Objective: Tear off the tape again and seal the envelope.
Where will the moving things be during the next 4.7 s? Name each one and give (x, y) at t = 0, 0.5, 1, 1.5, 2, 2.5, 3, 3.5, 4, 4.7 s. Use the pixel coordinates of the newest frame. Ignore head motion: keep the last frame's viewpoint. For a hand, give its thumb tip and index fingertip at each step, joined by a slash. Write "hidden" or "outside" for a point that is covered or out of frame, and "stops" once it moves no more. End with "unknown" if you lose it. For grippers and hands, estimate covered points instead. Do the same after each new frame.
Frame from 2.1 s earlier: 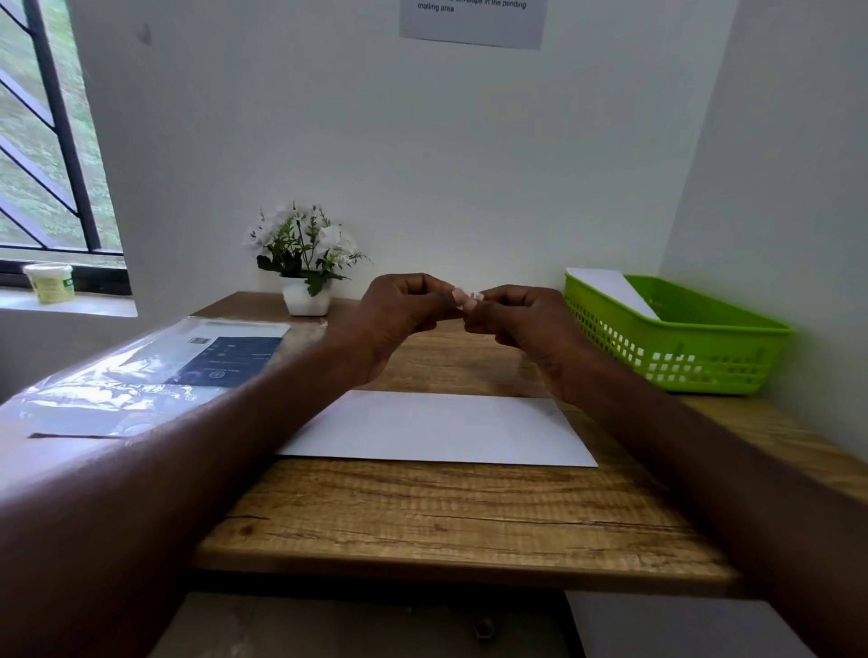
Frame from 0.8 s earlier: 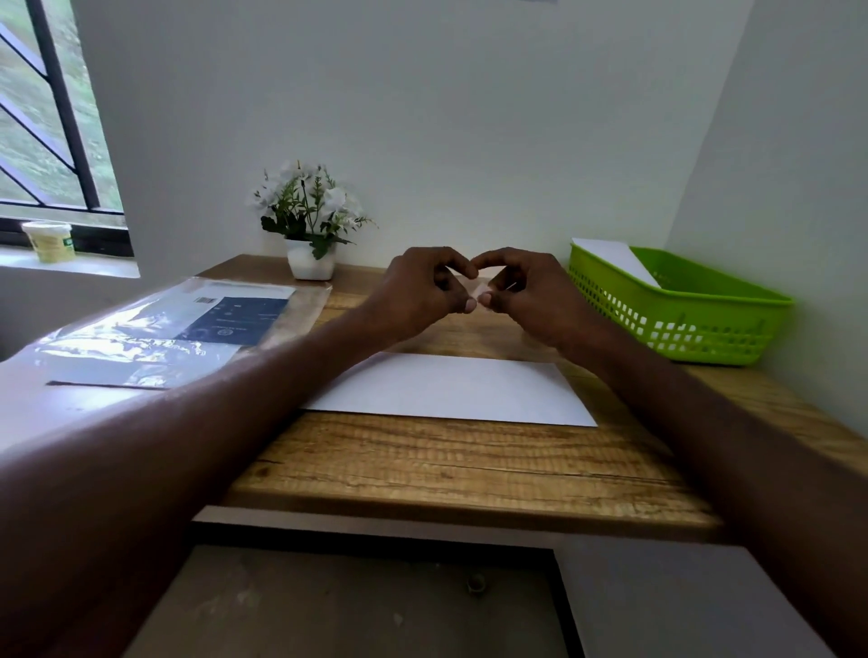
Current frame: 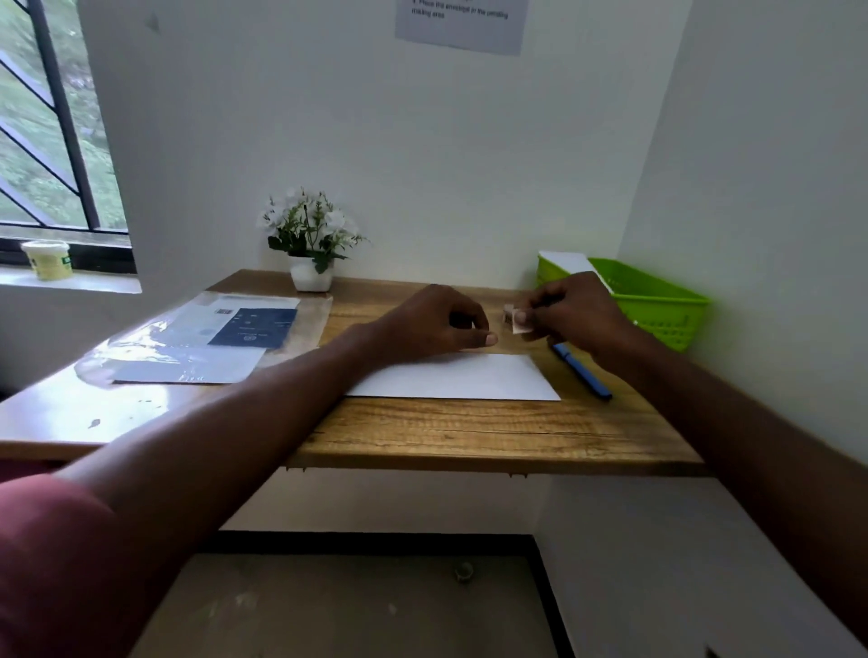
small piece of tape: (521, 322) (532, 363) (528, 359) (525, 362) (524, 369) (523, 368) (529, 371) (530, 371) (528, 370) (523, 366)
left hand: (494, 339)/(485, 338) (503, 359)/(506, 349) (503, 361)/(502, 349) (504, 360)/(500, 347) (500, 364)/(497, 351) (500, 357)/(513, 346) (501, 359)/(510, 349) stops
right hand: (514, 320)/(524, 316) (519, 356)/(517, 347) (520, 359)/(525, 341) (519, 360)/(524, 345) (519, 360)/(520, 354) (529, 348)/(529, 346) (539, 359)/(539, 352) (510, 364)/(535, 356) (518, 355)/(542, 360) (511, 339)/(542, 346)

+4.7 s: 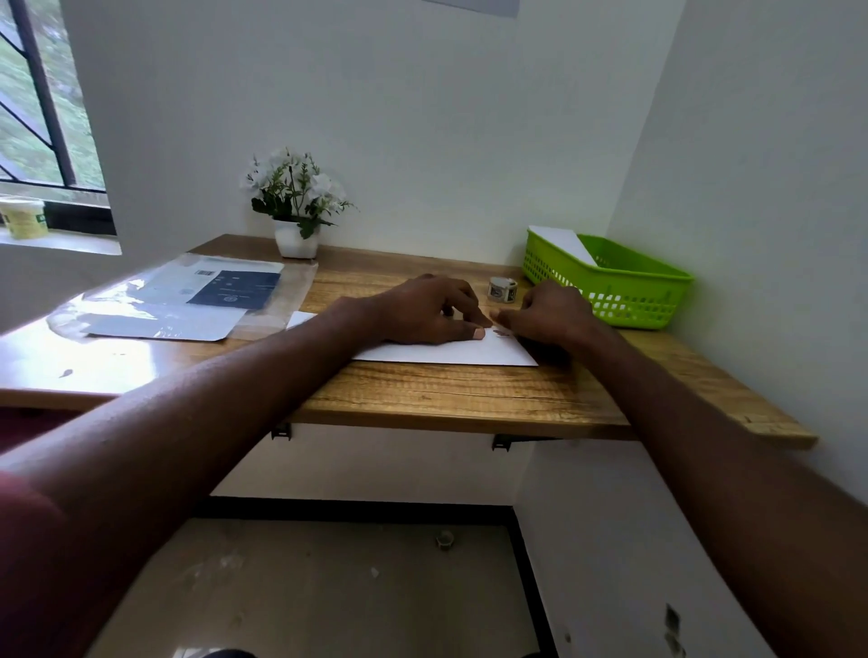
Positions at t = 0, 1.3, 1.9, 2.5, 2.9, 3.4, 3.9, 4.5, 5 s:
white envelope: (414, 350) (400, 352) (394, 333) (420, 335) (423, 317) (510, 142) (614, 173) (590, 236) (573, 243)
left hand: (479, 330)/(487, 322) (467, 302)/(474, 291) (362, 304)/(323, 323) (375, 312)/(331, 299) (361, 295)/(324, 263) (415, 133)/(416, 132) (542, 127)/(543, 123) (553, 229)/(553, 230) (565, 240)/(555, 235)
right hand: (493, 311)/(524, 318) (507, 326)/(517, 329) (469, 330)/(471, 329) (439, 333)/(428, 299) (447, 295)/(443, 284) (584, 154)/(566, 138) (659, 182)/(653, 162) (629, 262)/(629, 255) (591, 278)/(599, 282)

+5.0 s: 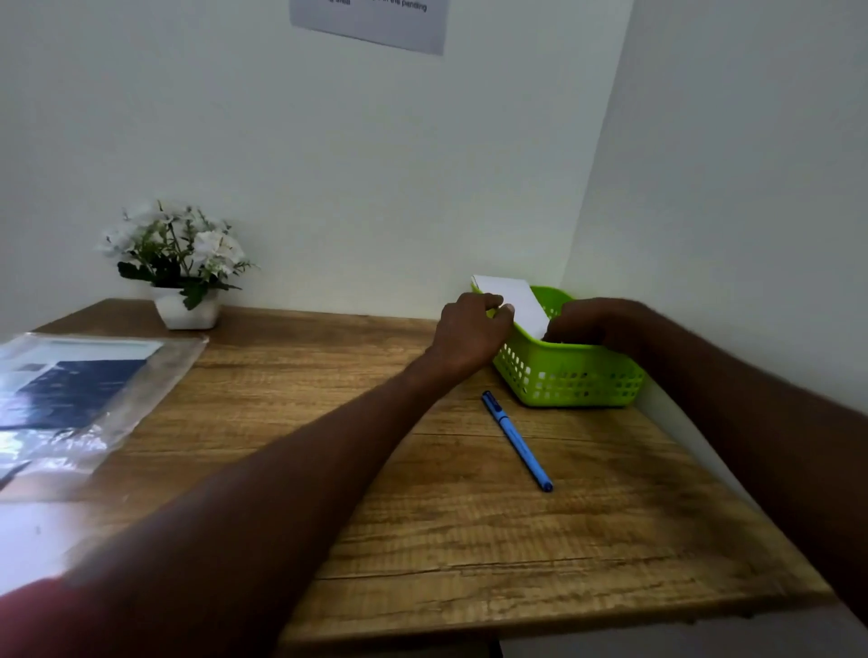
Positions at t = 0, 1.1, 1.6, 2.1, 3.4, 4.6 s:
blue pen: (517, 441) (517, 441) (517, 441) (517, 441) (503, 426) (447, 381)
left hand: (508, 304)/(498, 295) (342, 367)/(323, 349) (345, 370)/(323, 350) (340, 368)/(318, 350) (330, 367)/(314, 346) (275, 400)/(271, 397)
right hand: (544, 342)/(554, 345) (427, 356)/(436, 330) (385, 345)/(408, 326) (444, 354)/(450, 339) (405, 363)/(410, 359) (469, 376)/(494, 373)

